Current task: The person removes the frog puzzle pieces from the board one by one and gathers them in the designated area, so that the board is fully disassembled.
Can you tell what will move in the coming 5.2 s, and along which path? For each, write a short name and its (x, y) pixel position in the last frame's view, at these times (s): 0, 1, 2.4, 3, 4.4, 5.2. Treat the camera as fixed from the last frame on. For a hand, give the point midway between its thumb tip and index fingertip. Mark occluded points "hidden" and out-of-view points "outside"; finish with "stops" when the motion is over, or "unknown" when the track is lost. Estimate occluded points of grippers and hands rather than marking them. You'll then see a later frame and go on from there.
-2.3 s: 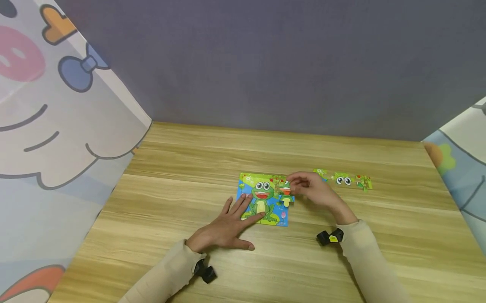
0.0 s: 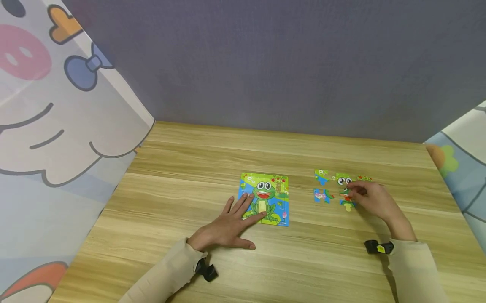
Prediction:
green and blue side puzzle piece: (280, 199) (280, 199) (278, 200) (278, 199) (279, 202) (310, 194)
right hand: (352, 192) (327, 181) (272, 199) (273, 201) (277, 195) (311, 183)

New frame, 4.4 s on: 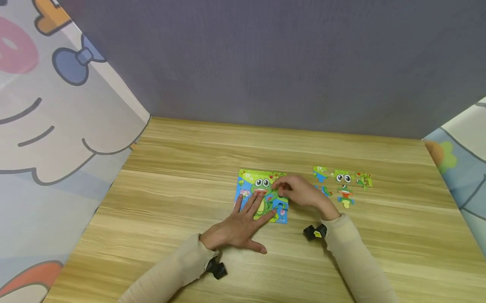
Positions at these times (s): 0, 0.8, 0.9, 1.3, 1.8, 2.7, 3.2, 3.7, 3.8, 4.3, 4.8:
green and blue side puzzle piece: (278, 199) (310, 192) (314, 192) (338, 192) (365, 197) (371, 200) stops
right hand: (276, 193) (310, 181) (315, 182) (341, 182) (370, 187) (374, 192) (374, 192) (375, 188) (375, 188) (350, 186) (277, 198)

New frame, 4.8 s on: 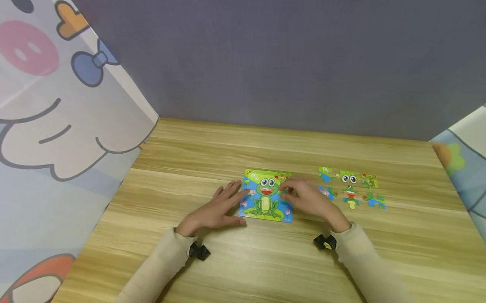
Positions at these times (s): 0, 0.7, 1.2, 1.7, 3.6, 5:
corner puzzle piece with large lotus bud: (248, 210) (247, 206) (247, 205) (248, 204) (295, 198) (326, 216)
right hand: (282, 197) (249, 204) (248, 205) (248, 204) (303, 192) (332, 204)

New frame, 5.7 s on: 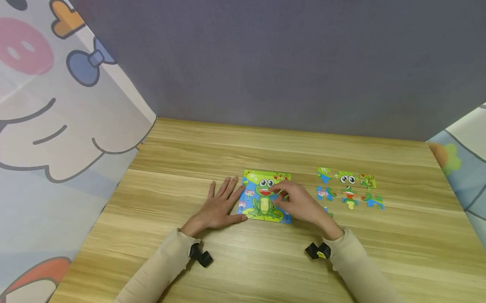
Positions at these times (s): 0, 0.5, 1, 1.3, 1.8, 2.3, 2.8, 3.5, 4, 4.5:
frog belly puzzle piece: (264, 212) (264, 212) (264, 211) (264, 210) (264, 209) (263, 207) (288, 203) (344, 209) (354, 221) (354, 224)
right hand: (272, 199) (264, 208) (266, 214) (266, 215) (267, 215) (270, 210) (297, 202) (356, 208) (369, 221) (365, 223)

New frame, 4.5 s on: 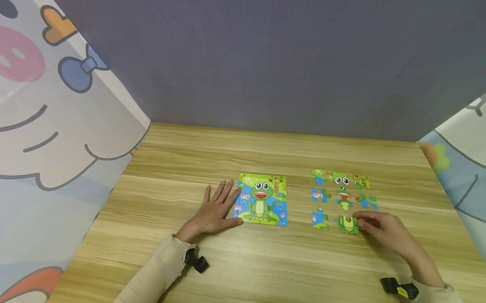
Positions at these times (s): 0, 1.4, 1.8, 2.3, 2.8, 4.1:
corner puzzle piece with small lotus bud: (279, 217) (278, 215) (278, 215) (277, 214) (277, 212) (335, 206)
right hand: (359, 223) (275, 212) (275, 216) (275, 215) (279, 212) (344, 202)

